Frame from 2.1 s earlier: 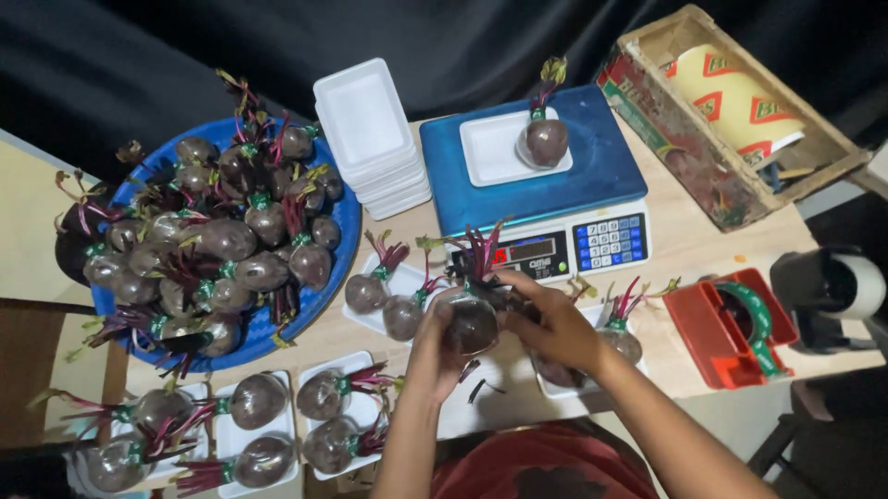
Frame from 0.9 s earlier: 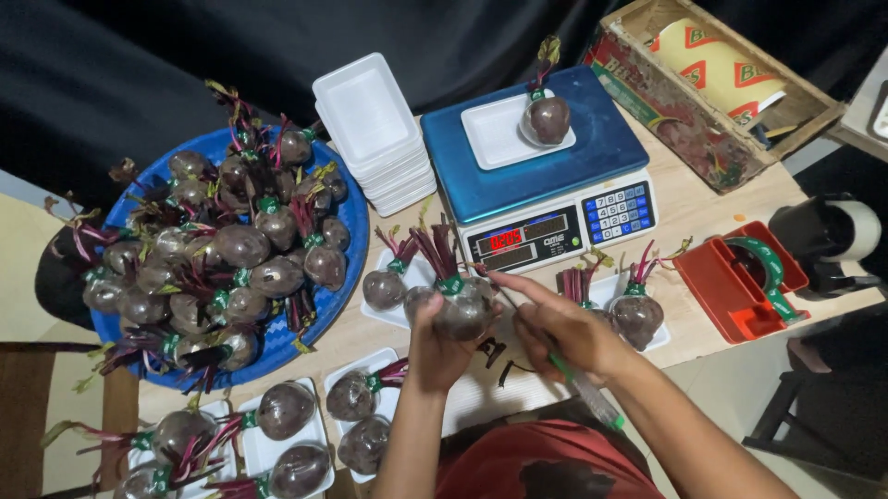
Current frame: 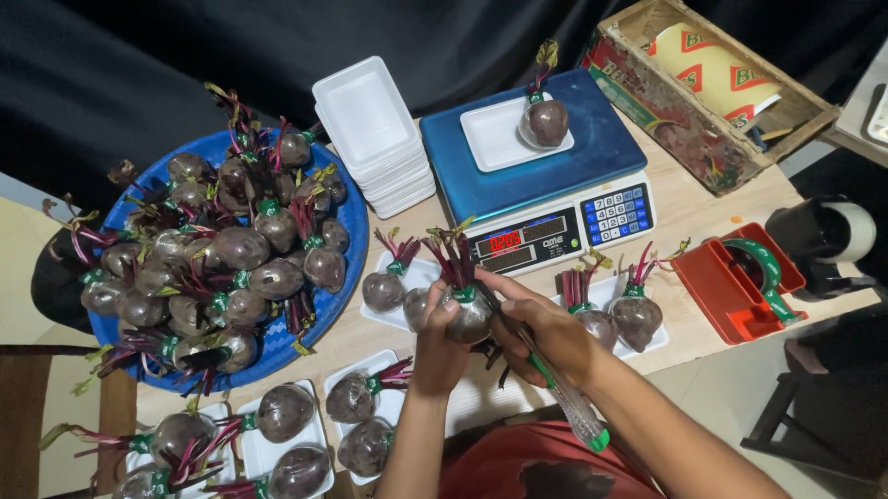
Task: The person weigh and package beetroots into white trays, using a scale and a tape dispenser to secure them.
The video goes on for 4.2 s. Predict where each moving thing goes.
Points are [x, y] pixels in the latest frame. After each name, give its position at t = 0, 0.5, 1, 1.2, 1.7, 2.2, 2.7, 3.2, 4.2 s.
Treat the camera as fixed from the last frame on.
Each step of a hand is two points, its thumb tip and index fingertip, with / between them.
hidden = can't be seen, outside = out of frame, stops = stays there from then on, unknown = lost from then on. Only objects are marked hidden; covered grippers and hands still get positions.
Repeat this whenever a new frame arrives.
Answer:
wrapped beetroot with trimmed red stems: [466, 317] [468, 318] [458, 317] [456, 311] [463, 313] [462, 314] [468, 311] [450, 309] [473, 321]
green and clear utility knife: [558, 385] [556, 384] [565, 364] [555, 381] [556, 384] [550, 384] [553, 373] [557, 394] [560, 385]
left hand: [453, 300]/[459, 278] [457, 303]/[457, 279] [438, 296]/[469, 286] [429, 293]/[472, 287] [450, 293]/[465, 291] [452, 286]/[462, 289] [453, 274]/[473, 281] [427, 288]/[453, 291] [458, 296]/[465, 298]
right hand: [509, 308]/[474, 272] [507, 305]/[477, 272] [526, 293]/[513, 276] [511, 327]/[508, 321] [496, 295]/[469, 269] [485, 299]/[465, 275] [474, 290]/[469, 278] [496, 345]/[497, 337] [513, 299]/[478, 270]

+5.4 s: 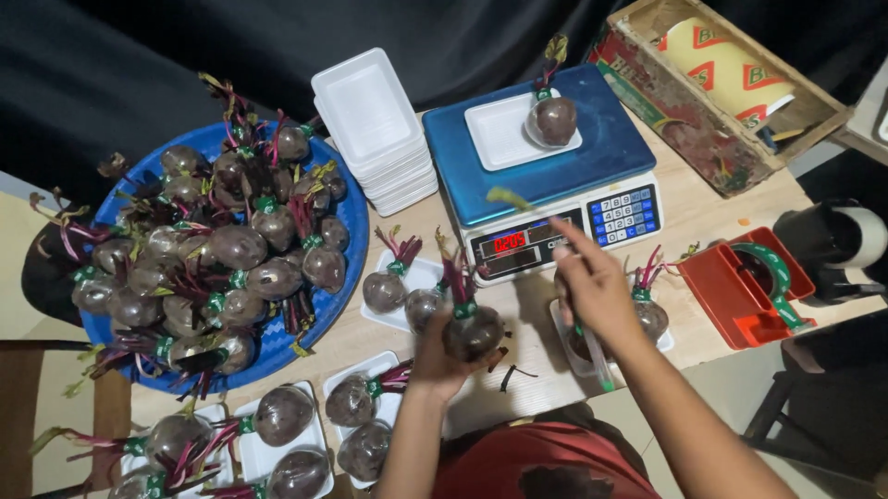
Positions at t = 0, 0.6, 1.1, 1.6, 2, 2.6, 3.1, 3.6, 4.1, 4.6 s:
wrapped beetroot with trimmed red stems: [472, 331] [462, 316] [466, 317] [478, 325] [458, 328] [460, 332] [463, 336] [465, 334] [454, 317] [465, 288]
green and clear utility knife: [590, 342] [579, 387] [537, 369] [542, 365] [549, 388] [559, 402] [573, 413] [567, 402] [553, 386] [568, 386]
left hand: [453, 298]/[469, 310] [441, 286]/[444, 293] [441, 294]/[452, 287] [457, 295]/[465, 297] [429, 305]/[473, 303] [442, 299]/[473, 304] [454, 304]/[454, 309] [452, 299]/[456, 305] [440, 280]/[463, 291] [433, 268]/[457, 264]
right hand: [566, 252]/[556, 219] [542, 315]/[519, 290] [500, 283]/[483, 265] [505, 278]/[503, 272] [497, 333]/[494, 329] [501, 317]/[466, 283] [502, 317]/[471, 292] [495, 321]/[472, 292] [501, 324]/[503, 317] [507, 327]/[496, 305]

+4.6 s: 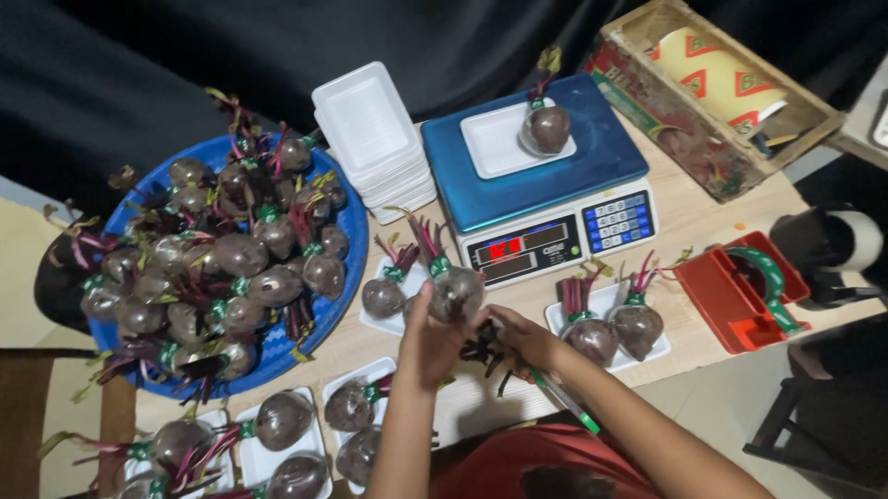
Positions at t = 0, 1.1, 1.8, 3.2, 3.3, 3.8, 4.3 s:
wrapped beetroot with trimmed red stems: [455, 294] [504, 137] [497, 137] [507, 134] stops
green and clear utility knife: [555, 390] [668, 206] [654, 215] stops
left hand: [425, 275]/[451, 271] [523, 145]/[474, 137] [509, 151]/[469, 135] [321, 215]/[286, 202] [319, 219]/[285, 206] [324, 224]/[291, 212] [340, 213]/[303, 215]
right hand: [502, 333]/[492, 312] [656, 191]/[661, 184] [552, 144]/[563, 105] [726, 77]/[736, 55] [727, 78]/[736, 55] [740, 82]/[749, 58] [748, 87]/[758, 61]

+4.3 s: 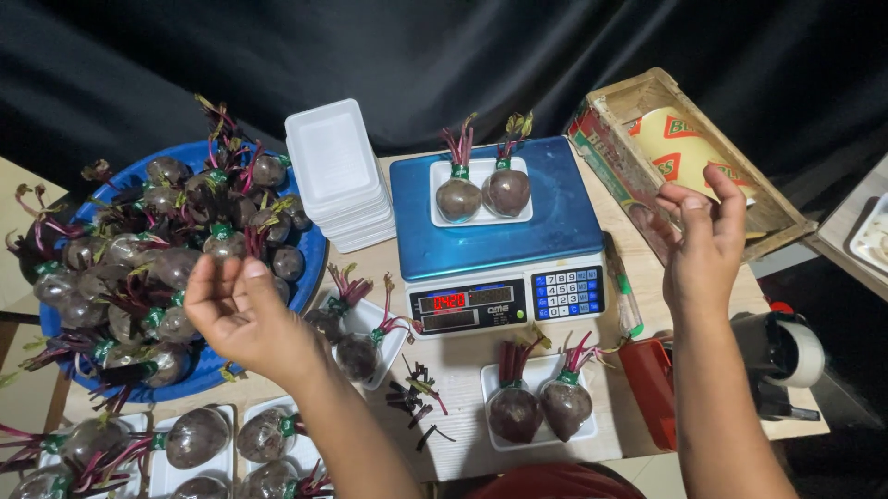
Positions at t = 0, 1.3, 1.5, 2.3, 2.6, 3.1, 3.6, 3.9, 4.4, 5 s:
wrapped beetroot with trimmed red stems: [458, 198] [458, 198] [465, 192] [461, 193] [461, 200] [437, 255] [310, 355] [244, 455] outside [258, 487]
wrapped beetroot with yellow-green leaves: [506, 191] [506, 191] [506, 191] [510, 196] [513, 201] [500, 242] [373, 312] [269, 389] [223, 438] [219, 431]
white foam tray: [481, 193] [481, 193] [481, 193] [483, 192] [487, 200] [462, 243] [331, 327] [236, 419] [214, 468] [215, 462]
left hand: [248, 266]/[206, 265] [453, 211]/[410, 183] [479, 214]/[447, 170] [475, 197]/[447, 178] [479, 202]/[448, 183] [455, 256]/[423, 232] [330, 361]/[291, 334] [278, 445]/[202, 452] [259, 498]/outside [269, 485]/outside
right hand: [691, 197]/[708, 172] [600, 205]/[614, 176] [551, 211]/[560, 185] [515, 186]/[535, 175] [518, 187]/[543, 176] [507, 228]/[527, 200] [377, 300]/[394, 257] [262, 391]/[281, 325] [223, 447]/[220, 375] [220, 444]/[222, 376]

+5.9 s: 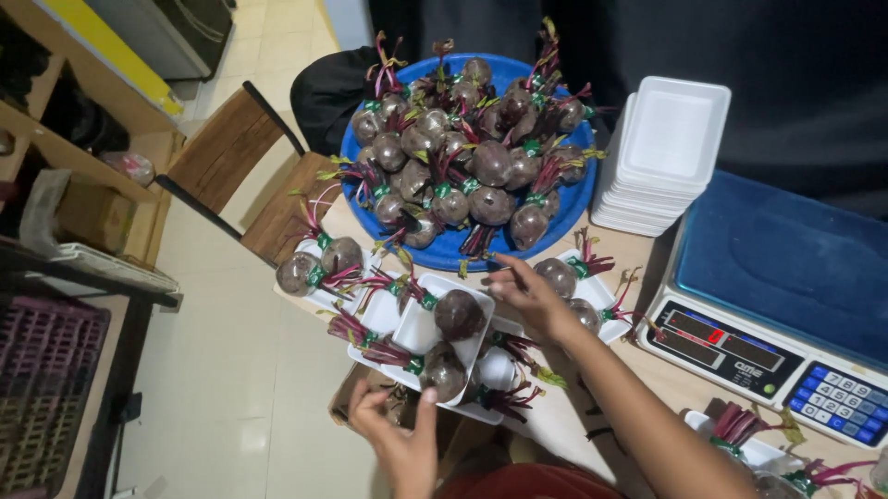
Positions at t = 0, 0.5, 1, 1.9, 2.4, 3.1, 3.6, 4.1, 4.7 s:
white foam tray: [673, 132] [673, 132] [661, 132] outside [820, 277] stops
oval wrapped beetroot: [490, 205] [490, 205] [490, 205] [490, 205] [490, 205] [490, 205] [490, 205] [509, 158] [479, 185]
large wrapped beetroot: [491, 162] [491, 162] [491, 162] [491, 162] [491, 162] [467, 166] [474, 129] [494, 129] [489, 130]
left hand: [428, 397]/[390, 401] [650, 218]/[631, 223] [688, 183]/[667, 174] [781, 224]/[790, 216] [731, 279]/[735, 260] [491, 192]/[488, 150] [490, 136]/[504, 108] [508, 184]/[498, 138] [506, 156]/[489, 140]
right hand: [492, 286]/[493, 255] [620, 306]/[618, 313] [765, 365]/[762, 349] [804, 351]/[792, 338] [787, 354]/[774, 339] [665, 313]/[654, 302] [659, 311]/[648, 300] [587, 286]/[578, 278] [599, 295]/[589, 285]

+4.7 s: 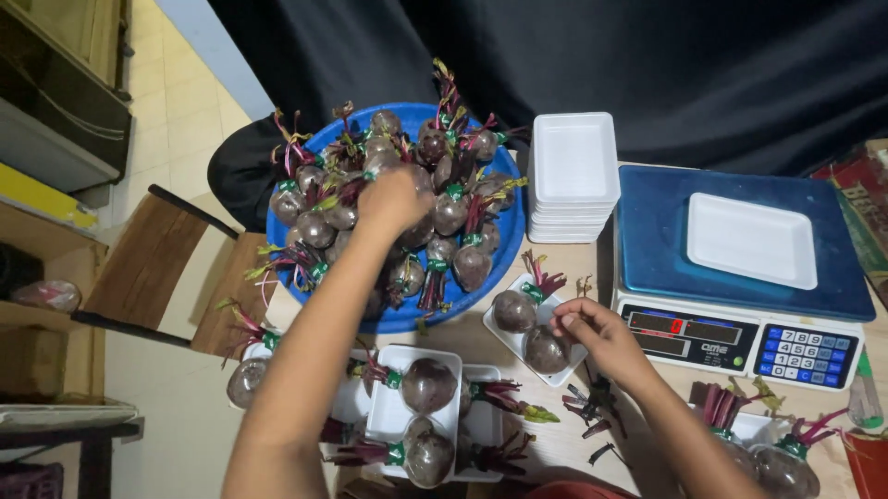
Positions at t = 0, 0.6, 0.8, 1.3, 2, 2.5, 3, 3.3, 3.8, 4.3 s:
green and clear utility knife: [870, 384] [870, 384] [870, 384] [870, 384] [870, 384] [870, 384] [870, 384] [870, 384] [864, 364] [869, 367]
wrapped beetroot with thick dark stems: [441, 251] [423, 261] [427, 255] [417, 238] [592, 309] [730, 304] [764, 292] [754, 242] [786, 242] [788, 246]
left hand: [434, 204]/[413, 192] [435, 262]/[431, 259] [435, 256]/[429, 253] [430, 225]/[422, 229] [620, 271]/[646, 267] [777, 337]/[708, 258] [778, 300]/[745, 276] [787, 253]/[730, 232] [817, 261]/[754, 233] [813, 255]/[749, 234]
right hand: [562, 318]/[550, 310] [546, 329]/[535, 322] [572, 332]/[560, 324] [595, 339]/[583, 330] [599, 316]/[599, 285] [701, 329]/[740, 288] [829, 334]/[836, 305] outside outside/[887, 328] outside

